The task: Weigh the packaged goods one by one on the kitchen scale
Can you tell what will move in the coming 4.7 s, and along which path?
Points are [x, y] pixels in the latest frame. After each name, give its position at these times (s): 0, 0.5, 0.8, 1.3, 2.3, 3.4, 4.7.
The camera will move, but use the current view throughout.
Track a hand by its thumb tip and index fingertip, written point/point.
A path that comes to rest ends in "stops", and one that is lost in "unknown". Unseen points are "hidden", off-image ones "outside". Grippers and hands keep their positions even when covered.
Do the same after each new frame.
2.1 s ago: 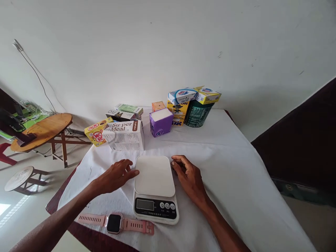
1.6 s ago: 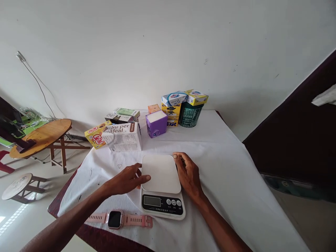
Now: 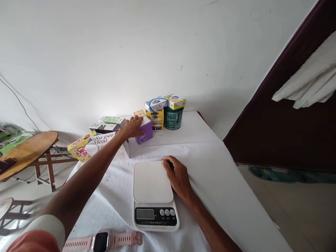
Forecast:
purple tissue pack: [144, 130] [148, 132] [145, 171] [142, 173] [90, 164] [83, 162] [83, 162]
orange packet: [139, 113] [139, 113] [139, 113] [139, 113] [139, 113] [139, 113] [144, 121]
left hand: [144, 134]/[143, 123] [144, 136]/[141, 120] [140, 180]/[146, 158] [143, 185]/[142, 158] [90, 167]/[85, 152] [145, 134]/[139, 123] [151, 124]/[140, 116]

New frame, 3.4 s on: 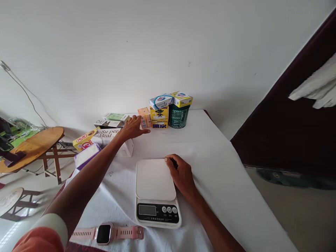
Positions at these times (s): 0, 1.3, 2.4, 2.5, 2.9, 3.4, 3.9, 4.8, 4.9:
orange packet: [145, 118] [147, 118] [144, 118] [144, 118] [143, 115] [139, 146] [150, 168] [138, 179] [130, 180]
left hand: [148, 132]/[143, 121] [155, 122]/[144, 113] [148, 120]/[142, 109] [148, 119]/[140, 109] [145, 115]/[138, 108] [140, 150]/[134, 131] [148, 176]/[150, 154] [140, 189]/[134, 164] [131, 188]/[125, 165]

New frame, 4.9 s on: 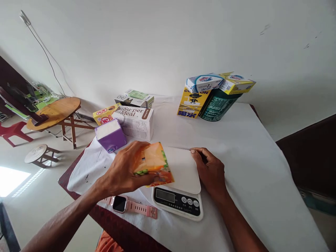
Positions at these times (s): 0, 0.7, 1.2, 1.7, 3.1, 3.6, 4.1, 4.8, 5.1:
orange packet: [154, 165] [93, 161] [117, 144] [133, 141] [133, 144] stops
white and blue soap box: [204, 83] [204, 83] [204, 83] [204, 83] [214, 100] [183, 169] [175, 168] [122, 129] [128, 130]
left hand: [159, 175]/[153, 149] [92, 165]/[81, 148] [118, 150]/[107, 134] [135, 142]/[128, 130] [216, 115]/[212, 94] [186, 189]/[182, 159] [174, 182]/[170, 159] [122, 135]/[117, 124] [129, 134]/[122, 124]
right hand: [193, 151]/[190, 153] [190, 151]/[190, 154] [190, 150]/[190, 154] [193, 150]/[190, 153] [200, 150]/[196, 155] [194, 151]/[190, 154] stops

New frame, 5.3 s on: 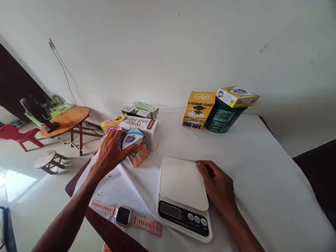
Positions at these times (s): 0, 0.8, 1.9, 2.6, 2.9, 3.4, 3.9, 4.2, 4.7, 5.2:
yellow and white soap box: [237, 96] [237, 96] [244, 91] [184, 196] [184, 191] [177, 193] [122, 127] [127, 121] stops
left hand: [134, 145]/[128, 134] [224, 100]/[217, 87] [257, 98]/[244, 82] [190, 215]/[202, 175] [193, 222]/[200, 168] [184, 222]/[185, 167] [129, 135]/[124, 112] [134, 126]/[127, 111] [133, 125]/[127, 109] [134, 119]/[128, 107]
right hand: [197, 163]/[195, 167] [205, 162]/[200, 167] [208, 162]/[204, 168] [203, 162]/[199, 166] [203, 162]/[198, 166] [199, 162]/[196, 166] stops

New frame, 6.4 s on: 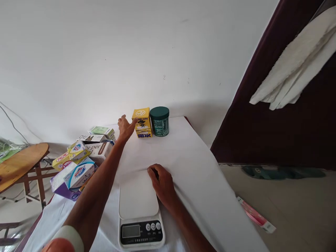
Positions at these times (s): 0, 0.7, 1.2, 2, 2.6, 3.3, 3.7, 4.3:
yellow COME ON box: [142, 122] [143, 122] [145, 126] [118, 183] [122, 182] [27, 235] [43, 223] [62, 207]
left hand: [138, 119]/[130, 117] [147, 122]/[137, 112] [145, 127]/[137, 116] [114, 200]/[106, 168] [121, 205]/[112, 171] outside/[22, 222] [43, 239]/[34, 215] [65, 218]/[49, 205]
right hand: [150, 168]/[149, 174] [151, 167]/[149, 174] [150, 167]/[149, 174] [147, 169]/[148, 175] [147, 169]/[147, 174] [145, 173]/[147, 175] stops

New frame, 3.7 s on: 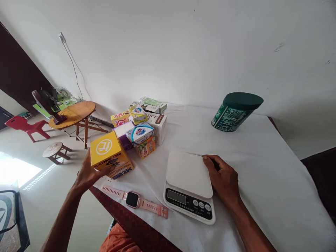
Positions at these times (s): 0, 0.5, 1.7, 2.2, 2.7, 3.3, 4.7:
yellow COME ON box: [111, 156] [121, 151] [120, 149] stops
dark green tub: [235, 112] [235, 112] [235, 112] [229, 111] [239, 115] [189, 156] [207, 115]
left hand: [114, 166]/[104, 148] [125, 160]/[113, 146] unknown
right hand: [205, 157]/[202, 160] [206, 156]/[203, 160] [232, 126]/[247, 122] [219, 105]/[253, 96] [226, 116]/[268, 100] [182, 161]/[211, 138] [200, 111]/[233, 99]

